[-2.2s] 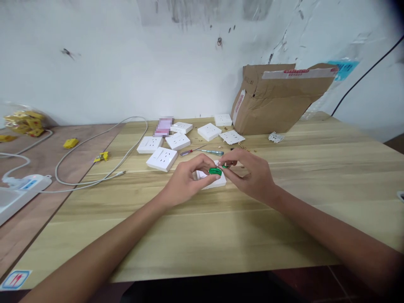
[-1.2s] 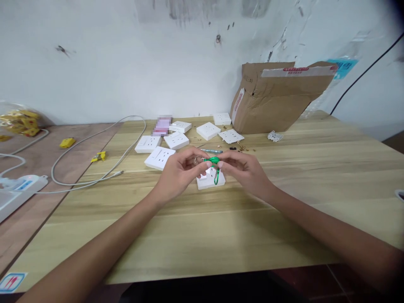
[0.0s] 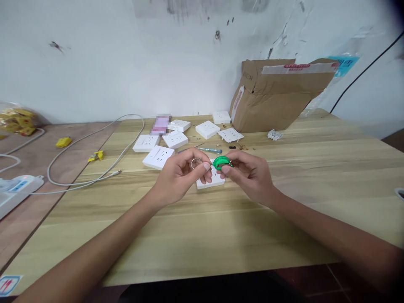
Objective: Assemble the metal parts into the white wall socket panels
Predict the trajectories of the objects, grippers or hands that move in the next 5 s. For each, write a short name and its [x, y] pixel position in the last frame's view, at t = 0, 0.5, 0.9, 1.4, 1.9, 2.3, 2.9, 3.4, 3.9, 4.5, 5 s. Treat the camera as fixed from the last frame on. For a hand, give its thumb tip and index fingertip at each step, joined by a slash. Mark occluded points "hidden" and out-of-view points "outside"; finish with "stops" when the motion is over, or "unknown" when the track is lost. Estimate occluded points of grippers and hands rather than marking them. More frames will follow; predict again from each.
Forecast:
green retractable keychain with keys: [221, 162] [225, 162] [223, 160] [220, 165] [220, 170] [219, 169] [219, 166] [249, 136] [246, 141] [225, 145] [227, 149]
left hand: [212, 163]/[209, 166] [203, 172]/[198, 172] [207, 167]/[204, 164] [212, 168]/[212, 162] [208, 168]/[207, 169] [208, 166]/[209, 171] [204, 160]/[207, 156] [117, 120]/[119, 114] [166, 141]/[165, 145] [153, 140]/[151, 143] [145, 134]/[148, 138]
right hand: [221, 170]/[219, 169] [225, 167]/[222, 163] [223, 164]/[217, 159] [221, 168]/[216, 163] [215, 180]/[214, 162] [217, 175]/[214, 156] [214, 173]/[209, 165] [245, 141]/[241, 137] [242, 146]/[238, 140] [225, 154]/[222, 145] [224, 153]/[223, 145]

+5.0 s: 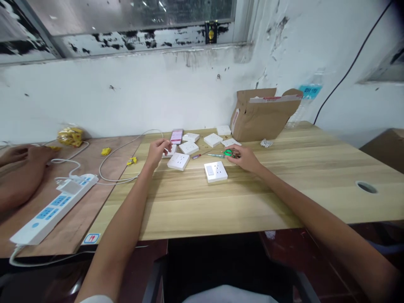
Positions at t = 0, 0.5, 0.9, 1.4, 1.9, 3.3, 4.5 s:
green retractable keychain with keys: [229, 153] [222, 151] [211, 155] [217, 153] [216, 158] stops
left hand: [170, 144]/[171, 146] [194, 150]/[195, 151] [207, 154]/[206, 155] [197, 147]/[193, 150] [207, 155]/[208, 154] [209, 157]/[209, 161] [210, 158]/[206, 159]
right hand: [226, 156]/[225, 151] [219, 155]/[217, 150] [209, 159]/[207, 153] [217, 159]/[213, 154] [213, 163]/[210, 159] [213, 156]/[210, 157] [212, 161]/[208, 160]

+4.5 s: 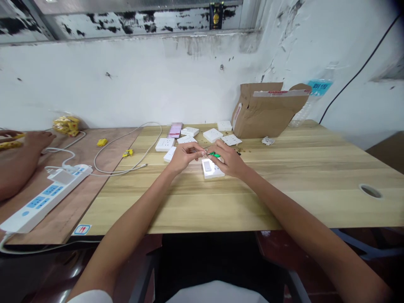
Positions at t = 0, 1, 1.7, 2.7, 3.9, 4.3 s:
right hand: [210, 157]/[206, 156] [211, 154]/[209, 154] [208, 156]/[207, 155] [208, 158]/[209, 160] [212, 151]/[213, 151] [212, 152]/[213, 150]

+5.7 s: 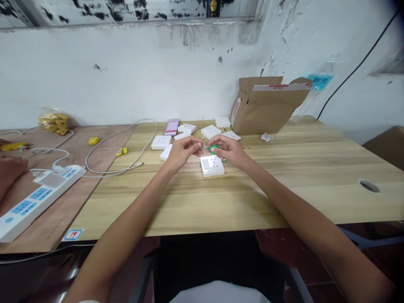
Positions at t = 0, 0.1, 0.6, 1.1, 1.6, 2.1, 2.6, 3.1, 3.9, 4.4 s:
green retractable keychain with keys: [213, 149] [212, 149] [213, 148] [216, 147] [223, 138] [220, 141] [213, 147] [214, 147] [215, 152] [217, 154]
left hand: [205, 144]/[204, 145] [203, 142]/[203, 143] [202, 149]/[203, 149] [189, 144]/[188, 143] [188, 145]/[190, 144] [199, 147]/[198, 149] [209, 153]/[208, 148] [204, 148]/[203, 152] [201, 151]/[199, 155] [211, 171]/[208, 157]
right hand: [209, 150]/[210, 146] [209, 151]/[208, 146] [210, 153]/[209, 146] [213, 150]/[211, 147] [221, 141]/[219, 137] [217, 145]/[216, 141] [212, 151]/[211, 146] [214, 152]/[211, 147] [212, 152]/[209, 154] [217, 150]/[209, 151]

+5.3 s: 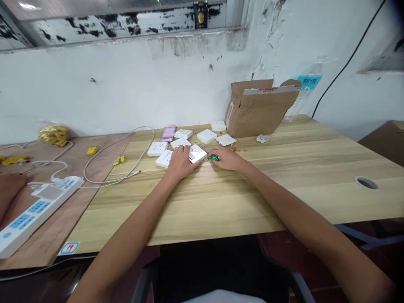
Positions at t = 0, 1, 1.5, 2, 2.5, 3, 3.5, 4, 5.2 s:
left hand: [200, 160]/[192, 149] [195, 157]/[192, 138] [193, 159]/[194, 140] stops

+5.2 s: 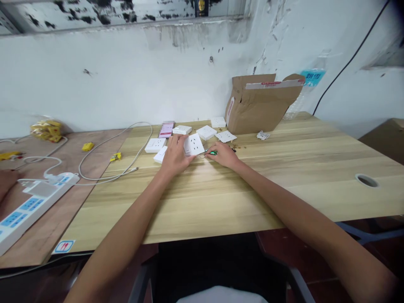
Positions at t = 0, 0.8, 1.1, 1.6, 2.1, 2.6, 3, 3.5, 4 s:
white wall socket panel with switch: [192, 146] [190, 147] [191, 149] [191, 148] [190, 148] [192, 154] stops
left hand: [193, 157]/[191, 139] [192, 156]/[190, 138] [192, 157]/[191, 139] [193, 158]/[191, 140] [194, 155]/[188, 143] [200, 149]/[201, 147] [199, 149]/[198, 151] [198, 149]/[195, 152] [193, 147]/[193, 150]
right hand: [206, 155]/[205, 154] [206, 155]/[205, 154] [206, 155]/[205, 154] [206, 155]/[205, 154] [206, 150]/[205, 151] [204, 147]/[203, 150] [203, 146]/[203, 150] [201, 150]/[202, 151] [210, 149]/[208, 148]

